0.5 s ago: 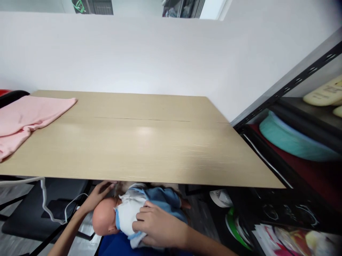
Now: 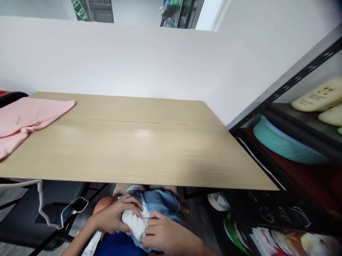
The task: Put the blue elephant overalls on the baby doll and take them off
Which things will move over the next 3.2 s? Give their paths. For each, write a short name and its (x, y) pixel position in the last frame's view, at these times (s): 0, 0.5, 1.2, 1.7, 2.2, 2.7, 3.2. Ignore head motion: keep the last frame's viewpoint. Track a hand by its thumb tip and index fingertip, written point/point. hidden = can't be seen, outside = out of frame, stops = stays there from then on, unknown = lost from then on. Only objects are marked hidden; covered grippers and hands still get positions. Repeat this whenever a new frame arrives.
blue elephant overalls: (160, 204) (160, 203) (162, 218) (161, 217) (161, 216) (159, 213) (159, 214)
left hand: (134, 241)/(141, 220) (124, 216)/(127, 209) unknown
right hand: outside/(148, 254) (157, 236)/(165, 237) (127, 191)/(128, 194) unknown

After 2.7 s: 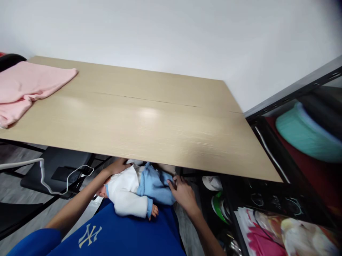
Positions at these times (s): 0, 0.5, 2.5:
blue elephant overalls: (156, 185) (156, 185) (252, 208)
right hand: (168, 180)/(170, 181) (168, 185)/(170, 189) (272, 210)/(286, 221)

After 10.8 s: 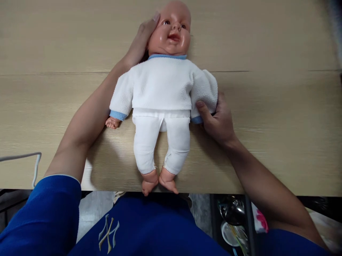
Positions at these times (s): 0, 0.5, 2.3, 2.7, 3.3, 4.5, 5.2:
baby doll in white top: (162, 94) (164, 87) (163, 99) stops
blue elephant overalls: hidden hidden (180, 171) (179, 186) (169, 252) outside outside
right hand: (195, 103)/(200, 87) (202, 96)/(206, 80) (198, 172)/(193, 171) unknown

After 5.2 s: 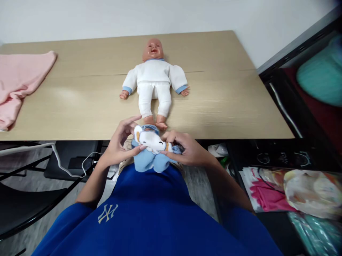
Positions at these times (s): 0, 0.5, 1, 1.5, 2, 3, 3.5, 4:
blue elephant overalls: (153, 151) (153, 148) (155, 159) (155, 150) (153, 143) (153, 129) (156, 121) (158, 113)
left hand: (146, 149)/(141, 119) (150, 137)/(149, 131) (148, 146)/(155, 142) (143, 147)/(146, 145) (145, 146)/(150, 138) (146, 129)/(142, 120) (142, 122)/(143, 118) (139, 108)/(136, 108)
right hand: (160, 154)/(168, 149) (161, 160)/(152, 147) (161, 166)/(148, 149) (159, 157)/(144, 148) (158, 151)/(148, 139) (157, 128)/(155, 117) (157, 119)/(154, 114) (164, 107)/(163, 106)

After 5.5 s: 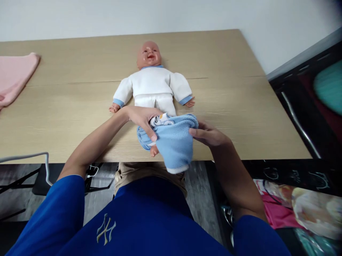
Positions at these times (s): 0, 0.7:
left hand: (154, 148)/(161, 133) (171, 130)/(163, 129)

